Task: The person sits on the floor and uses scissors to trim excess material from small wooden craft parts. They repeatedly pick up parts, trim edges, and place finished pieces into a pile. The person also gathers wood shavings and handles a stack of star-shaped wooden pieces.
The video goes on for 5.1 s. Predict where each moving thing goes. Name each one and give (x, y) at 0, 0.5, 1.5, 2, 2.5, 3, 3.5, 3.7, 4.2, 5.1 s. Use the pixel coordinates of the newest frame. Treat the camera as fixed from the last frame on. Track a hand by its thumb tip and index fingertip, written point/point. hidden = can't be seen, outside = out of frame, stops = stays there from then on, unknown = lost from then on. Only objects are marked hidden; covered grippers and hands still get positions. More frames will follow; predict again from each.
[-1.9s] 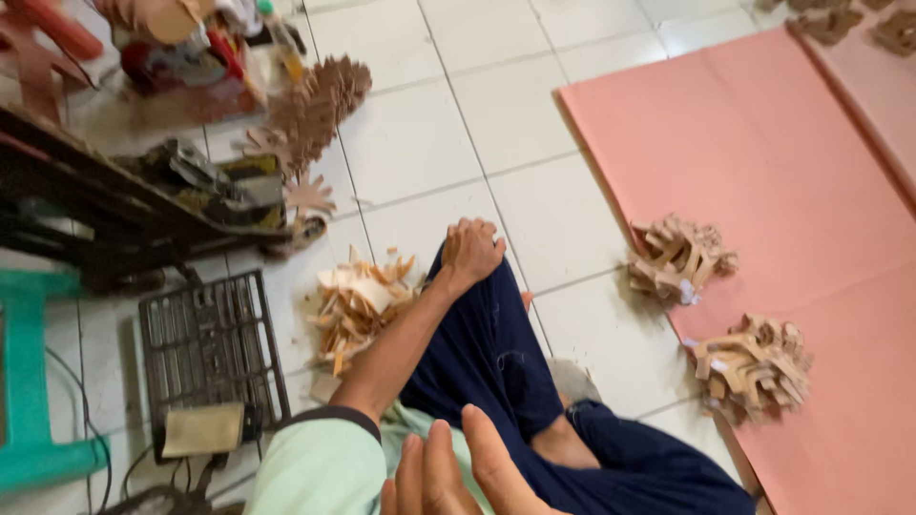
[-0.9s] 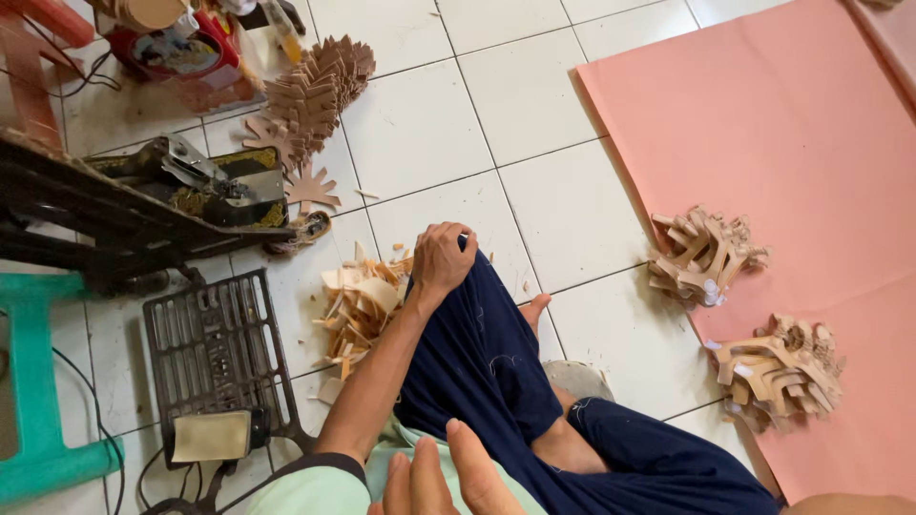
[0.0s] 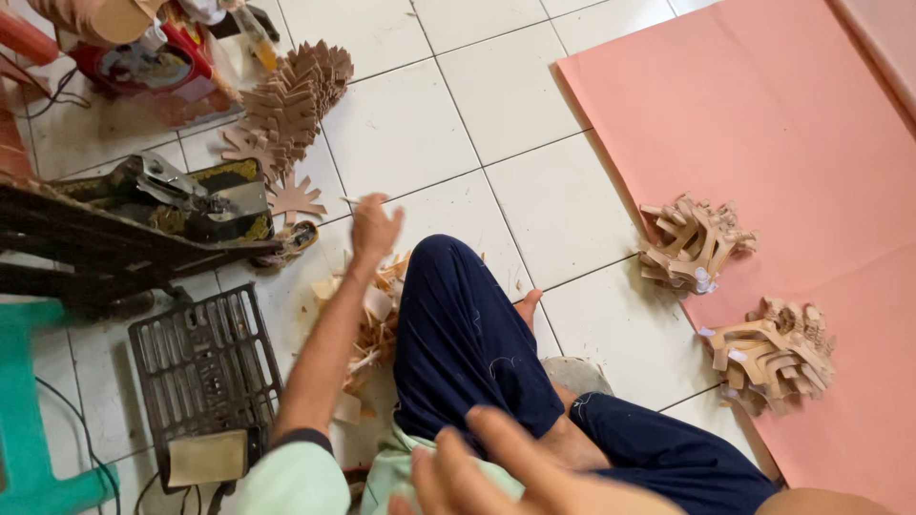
stack of brown star-shaped pieces: (291, 104) (291, 104) (287, 99) (378, 109) (530, 227) (592, 334) stops
flat tan star-shaped piece: (293, 199) (293, 192) (247, 129) (343, 116) (503, 216) (580, 314) stops
left hand: (408, 199)/(388, 186) (319, 200)/(310, 166) (280, 81)/(216, 105) (408, 135)/(382, 98) (542, 262)/(542, 211) (578, 324)/(576, 275) (505, 258)/(512, 235) (498, 260)/(503, 243) (350, 193)/(332, 198) (627, 303)/(633, 282)
right hand: (496, 468)/(395, 472) (449, 335)/(451, 311) (424, 311)/(426, 303) (416, 320)/(417, 312) (559, 294)/(563, 293) (642, 354)/(649, 354) (667, 260)/(712, 252) (684, 258)/(729, 251) (518, 283)/(530, 273) (637, 386)/(642, 365)

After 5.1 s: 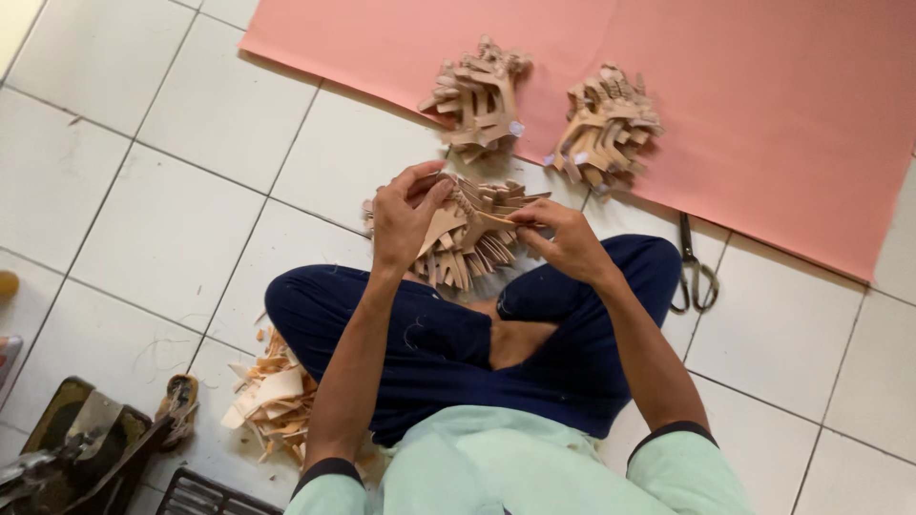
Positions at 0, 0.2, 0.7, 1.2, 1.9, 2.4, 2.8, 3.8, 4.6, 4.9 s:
flat tan star-shaped piece: (444, 225) (444, 225) (444, 225) (444, 225) (444, 225) (443, 216) (454, 262) (477, 324) (470, 324) (468, 327)
thin tan branched strap piece: (479, 209) (492, 222) (489, 256) (482, 287) (542, 268) (546, 297) (533, 274) (507, 302) (486, 287) (491, 285)
left hand: (448, 184)/(443, 161) (472, 225)/(471, 216) (481, 259)/(483, 248) (475, 286)/(477, 273) (374, 209)/(374, 203) (449, 231)/(451, 223) (434, 231)/(426, 211) (457, 286)/(476, 268) (469, 293)/(475, 275) (462, 296)/(465, 278)
right hand: (518, 233)/(509, 215) (499, 257)/(504, 216) (483, 275)/(489, 243) (484, 294)/(483, 276) (542, 243)/(534, 243) (544, 257)/(534, 260) (521, 225)/(511, 226) (488, 281)/(476, 282) (482, 299)/(494, 277) (483, 291)/(491, 279)

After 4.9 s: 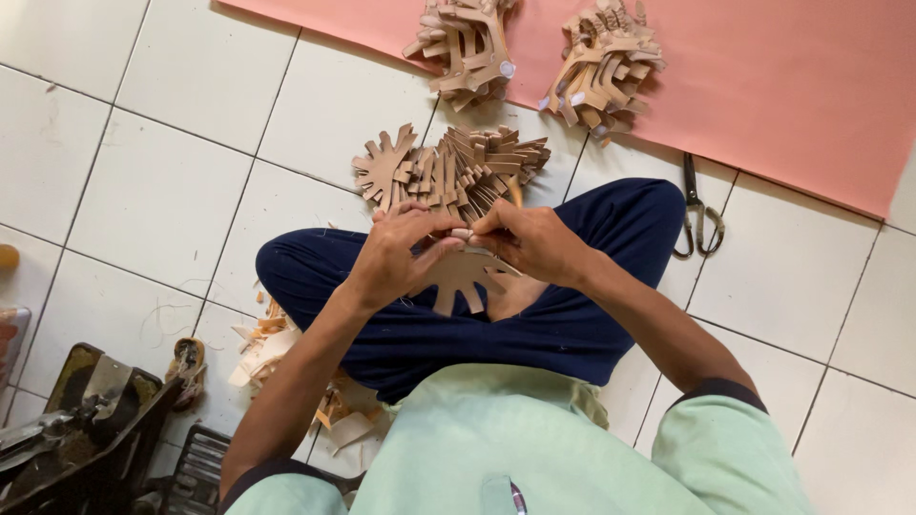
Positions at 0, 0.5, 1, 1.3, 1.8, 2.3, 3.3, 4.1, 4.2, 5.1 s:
thin tan branched strap piece: (487, 233) (503, 208) (514, 203) (478, 230) (489, 230) (465, 213) (457, 232) (479, 222) (466, 225) (463, 245)
left hand: (457, 245)/(459, 226) (453, 242)/(453, 209) (451, 236)/(437, 230) (456, 236)/(451, 204) (463, 243)/(461, 220) (451, 238)/(439, 230) (451, 243)/(447, 220) (449, 243)/(452, 230) (448, 240)/(449, 230) (453, 246)/(445, 229)
right hand: (478, 241)/(486, 227) (466, 256)/(456, 227) (468, 251)/(469, 235) (478, 227)/(475, 210) (469, 245)/(472, 222) (460, 255)/(454, 222) (470, 238)/(465, 221) (464, 252)/(454, 226) (464, 248)/(459, 228) (465, 259)/(460, 229)

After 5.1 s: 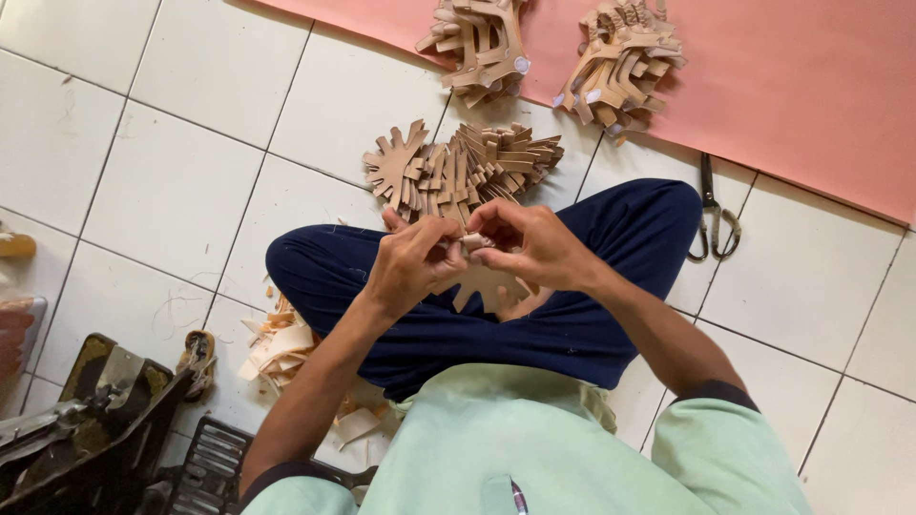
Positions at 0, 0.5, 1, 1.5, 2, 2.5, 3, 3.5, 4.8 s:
flat tan star-shaped piece: (487, 280) (503, 291) (487, 263) (502, 276) (495, 283) (478, 286) (464, 267) (470, 266) (492, 267)
thin tan branched strap piece: (474, 245) (500, 260) (480, 237) (492, 240) (502, 253) (471, 248) (467, 230) (478, 212) (468, 220)
left hand: (464, 245)/(456, 228) (477, 260)/(465, 254) (459, 243)/(463, 221) (460, 240)/(462, 228) (471, 258)/(474, 246) (444, 253)/(440, 248) (444, 230)/(448, 213) (478, 247)/(487, 219) (466, 226)/(450, 193)
right hand: (476, 259)/(471, 228) (484, 261)/(489, 250) (480, 244)/(475, 223) (480, 254)/(473, 230) (482, 262)/(496, 243) (480, 257)/(480, 242) (483, 240)/(476, 215) (492, 225)/(479, 220) (490, 233)/(495, 224)

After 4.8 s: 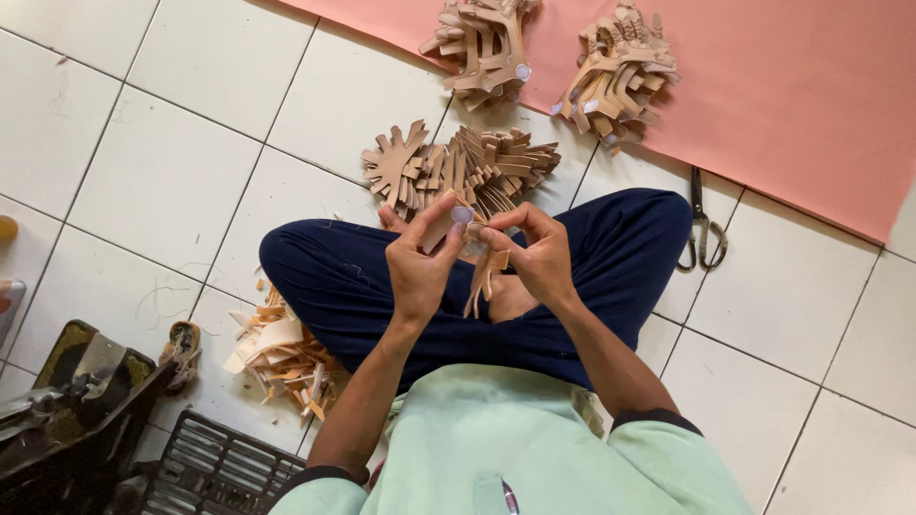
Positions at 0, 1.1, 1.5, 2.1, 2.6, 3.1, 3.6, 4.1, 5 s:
flat tan star-shaped piece: (487, 269) (472, 170) (355, 96) (292, 107) stops
thin tan branched strap piece: (465, 222) (470, 196) (356, 123) (312, 128) stops
thin tan branched strap piece: hidden hidden hidden hidden (527, 11) (480, 155) (487, 220) (485, 256) (529, 275)
left hand: (462, 228)/(448, 194) (472, 217)/(462, 198) (362, 128)/(360, 123) (316, 130)/(302, 135) (372, 165)/(368, 164) (447, 137)/(439, 97) (479, 220)/(480, 210) (485, 260)/(476, 235) (412, 158)/(407, 156)
right hand: (485, 236)/(491, 228) (479, 210)/(484, 182) (497, 203)/(498, 184) (519, 133)/(523, 129) (517, 28)/(525, 29) (522, 188)/(523, 173) (485, 237)/(489, 199) (492, 268)/(489, 251) (526, 210)/(521, 202)

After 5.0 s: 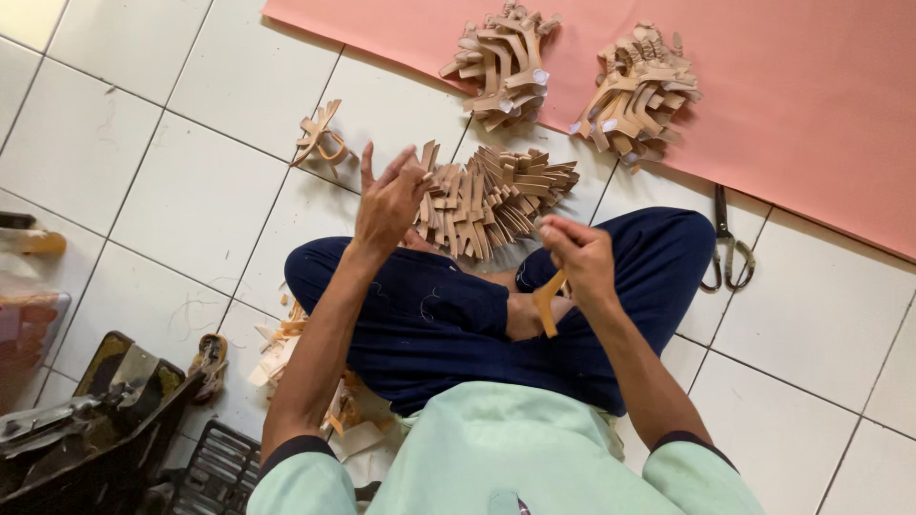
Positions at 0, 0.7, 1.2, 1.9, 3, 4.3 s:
thin tan branched strap piece: (548, 293) (505, 234) (488, 235) (533, 228) (495, 240) (509, 247)
left hand: (431, 177)/(426, 176) (470, 233)/(479, 216) (478, 245)/(482, 224) (483, 265)/(481, 250) (479, 251)/(479, 230) (483, 247)/(476, 243)
right hand: (544, 228)/(539, 220) (503, 235)/(494, 225) (495, 254)/(502, 238) (502, 265)/(506, 252) (505, 250)/(508, 227) (501, 259)/(494, 234)

